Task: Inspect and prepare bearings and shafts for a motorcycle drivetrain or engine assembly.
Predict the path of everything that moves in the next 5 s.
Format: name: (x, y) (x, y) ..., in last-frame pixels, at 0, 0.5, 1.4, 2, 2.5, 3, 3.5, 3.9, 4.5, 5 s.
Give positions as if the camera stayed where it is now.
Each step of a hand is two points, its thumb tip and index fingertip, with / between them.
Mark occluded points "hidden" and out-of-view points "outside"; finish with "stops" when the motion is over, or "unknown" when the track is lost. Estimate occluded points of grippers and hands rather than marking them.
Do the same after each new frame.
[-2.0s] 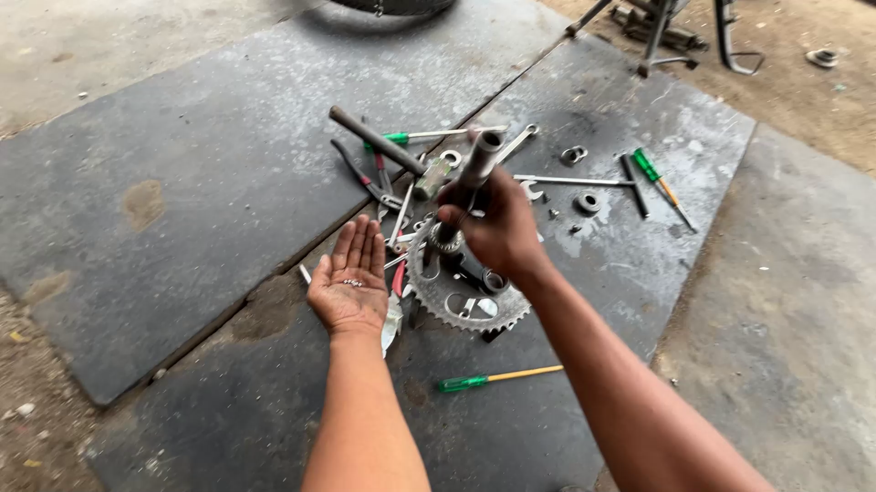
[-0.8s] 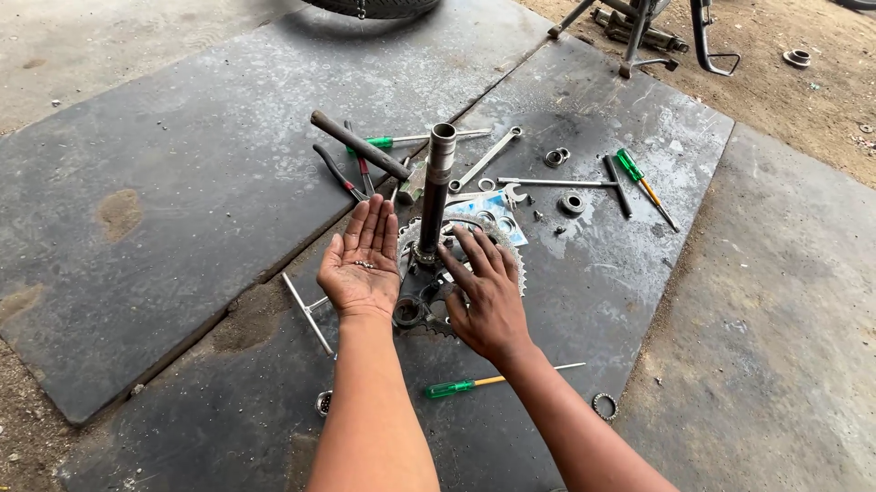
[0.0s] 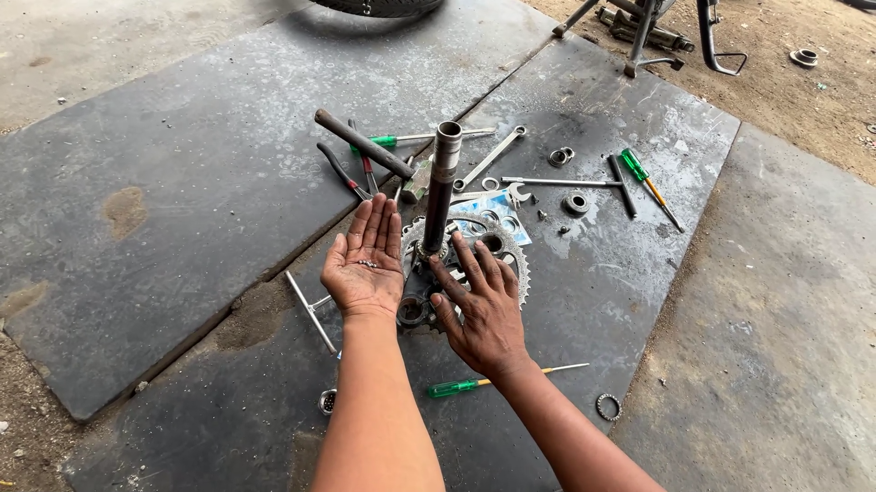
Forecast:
right hand: (435, 297)/(431, 259) (442, 297)/(438, 263) (438, 298)/(435, 259) (453, 274)/(459, 231) (464, 270)/(453, 216) (459, 290)/(449, 236) (441, 297)/(450, 244) (424, 307)/(437, 256) (416, 305)/(430, 257) (414, 306)/(430, 257)

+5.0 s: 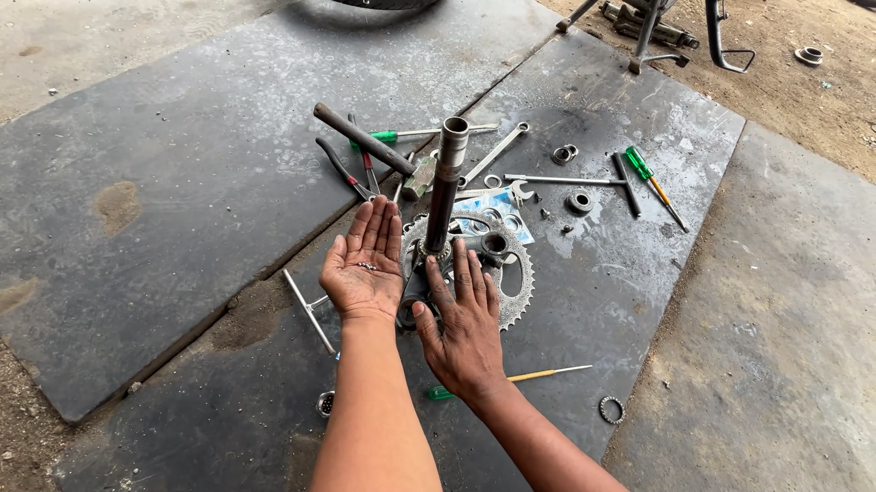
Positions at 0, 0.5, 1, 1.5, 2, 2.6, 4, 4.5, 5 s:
right hand: (417, 307)/(432, 257) (415, 305)/(433, 253) (420, 308)/(434, 261) (427, 299)/(442, 250) (424, 298)/(429, 252) (437, 293)/(447, 247) (423, 305)/(440, 257) (423, 305)/(435, 258) (420, 297)/(426, 256)

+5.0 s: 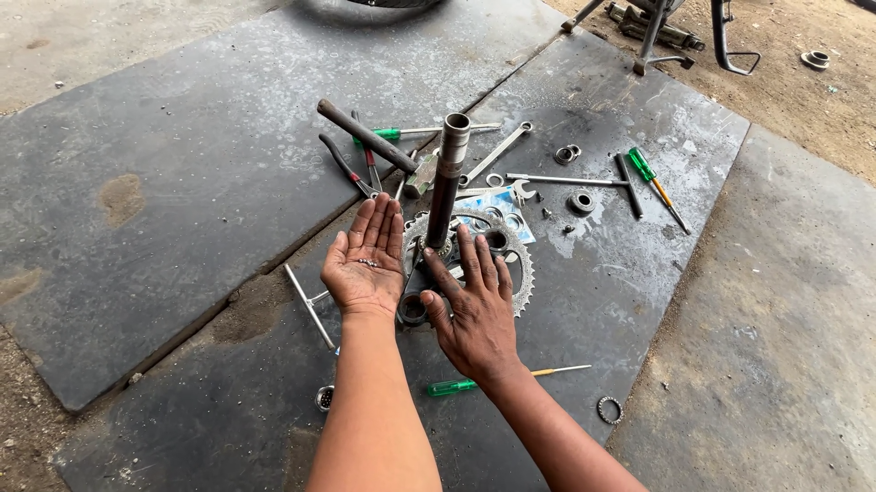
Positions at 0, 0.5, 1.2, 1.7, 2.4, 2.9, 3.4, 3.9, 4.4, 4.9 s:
bunch of small steel bearing balls: (368, 262) (370, 265) (370, 264) (368, 267) (367, 270) (369, 248) (368, 241) (368, 248) (355, 258) (328, 281)
left hand: (341, 233)/(372, 201) (339, 235)/(370, 202) (341, 234)/(371, 202) (340, 237)/(371, 205) (339, 240)/(370, 208) (345, 214)/(378, 187) (340, 210)/(374, 180) (342, 217)/(372, 188) (323, 231)/(351, 198) (287, 252)/(325, 214)
right hand: (422, 293)/(428, 252) (434, 289)/(428, 258) (427, 292)/(424, 256) (428, 294)/(425, 256) (446, 281)/(447, 252) (454, 278)/(448, 230) (445, 284)/(454, 245) (464, 260)/(462, 214) (487, 257)/(488, 221) (354, 276)/(342, 253)

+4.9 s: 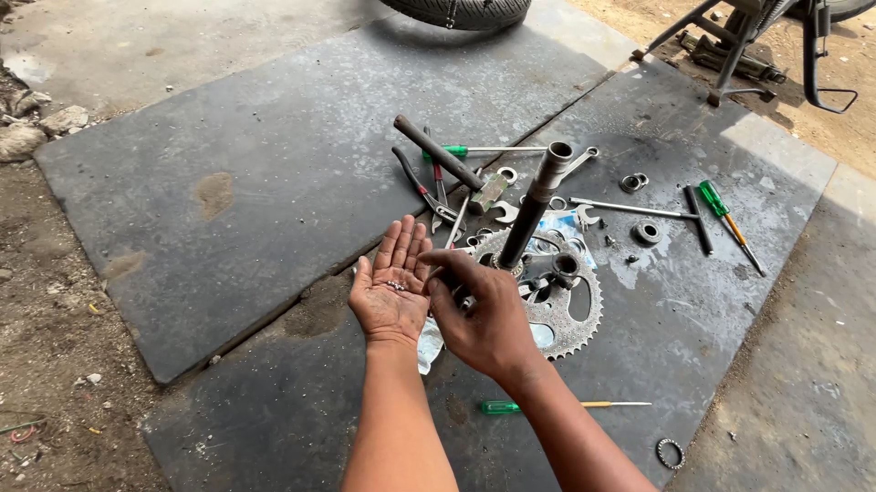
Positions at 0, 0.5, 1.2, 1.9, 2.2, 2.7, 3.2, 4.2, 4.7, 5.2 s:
bunch of small steel bearing balls: (396, 286) (395, 294) (306, 315) (320, 339) (332, 330) hidden hidden hidden hidden hidden
steel hex cap nut: hidden hidden hidden (392, 382) (357, 327) (372, 309) (367, 306) (616, 301) (609, 309) (609, 309)
small white grease packet: (430, 346) (430, 346) (430, 346) (430, 346) (430, 346) (430, 346) (430, 346) (430, 346) (440, 345) (385, 260)
left hand: (361, 255)/(398, 222) (365, 265)/(397, 232) (270, 292)/(299, 254) (287, 310)/(318, 273) (304, 300)/(333, 265) (337, 261)/(387, 253) (293, 246)/(358, 222) (426, 301)/(419, 295) (436, 354)/(413, 322) (364, 253)/(367, 252)
right hand: (434, 283)/(425, 259) (665, 236)/(679, 218) (367, 359)/(364, 340) (384, 399)/(387, 357) (351, 346)/(362, 293) (364, 326)/(359, 278) (366, 332)/(381, 267) (608, 305)/(624, 285) (643, 274)/(668, 247) (404, 306)/(399, 287)

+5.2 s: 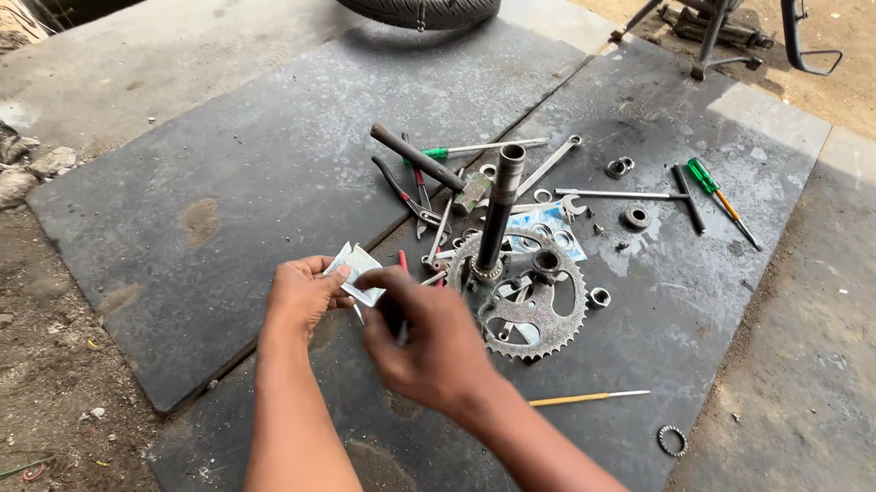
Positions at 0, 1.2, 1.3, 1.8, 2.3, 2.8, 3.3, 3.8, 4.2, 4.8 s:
small white grease packet: (356, 273) (369, 245) (370, 244) (374, 254) (376, 258) (374, 260) (374, 260) (379, 261) (384, 261) (373, 265)
left hand: (347, 265)/(351, 264) (375, 236)/(374, 245) (372, 234)/(373, 244) (375, 233)/(375, 236) (388, 243)/(385, 244) (389, 242)/(385, 244) (393, 244)/(389, 245) (394, 244)/(395, 245) (400, 242)/(397, 245) (372, 246)/(371, 250)
right hand: (374, 318)/(368, 300) (371, 270)/(375, 257) (371, 269)/(376, 259) (386, 248)/(391, 226) (390, 252)/(394, 240) (393, 247)/(395, 243) (398, 246)/(395, 238) (403, 246)/(399, 239) (405, 243)/(402, 238) (488, 286)/(474, 271)

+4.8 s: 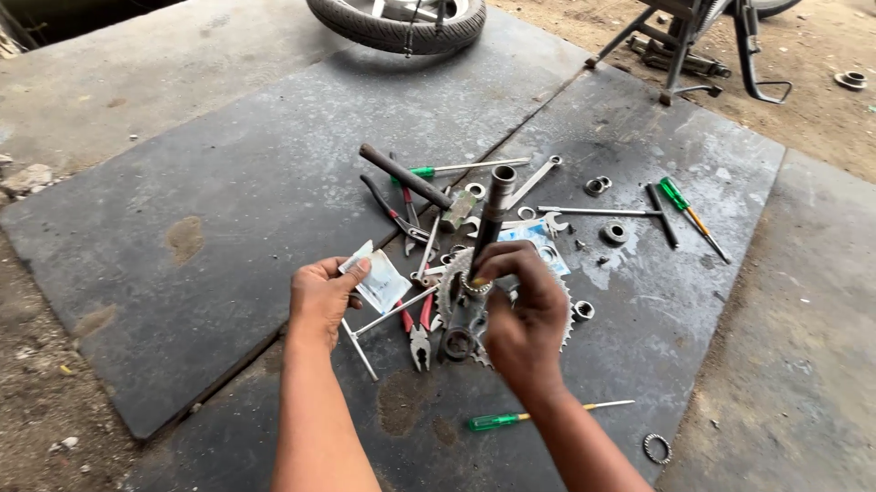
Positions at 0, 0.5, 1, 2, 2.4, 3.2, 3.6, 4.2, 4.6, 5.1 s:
small white grease packet: (376, 279) (382, 242) (381, 227) (383, 231) (386, 225) (363, 267) (367, 258) (372, 263) (377, 263) (381, 263)
left hand: (368, 261)/(367, 265) (367, 228)/(367, 234) (365, 214)/(363, 221) (367, 220)/(366, 225) (371, 215)/(370, 220) (339, 239)/(353, 253) (346, 235)/(355, 244) (369, 250)/(368, 253) (375, 246)/(373, 247) (378, 243)/(377, 247)
right hand: (488, 299)/(476, 284) (525, 301)/(483, 260) (516, 293)/(471, 259) (513, 299)/(475, 262) (524, 293)/(506, 255) (356, 288)/(368, 228) (365, 276)/(382, 226) (370, 263)/(385, 220) (381, 254)/(393, 229) (384, 254)/(388, 245)

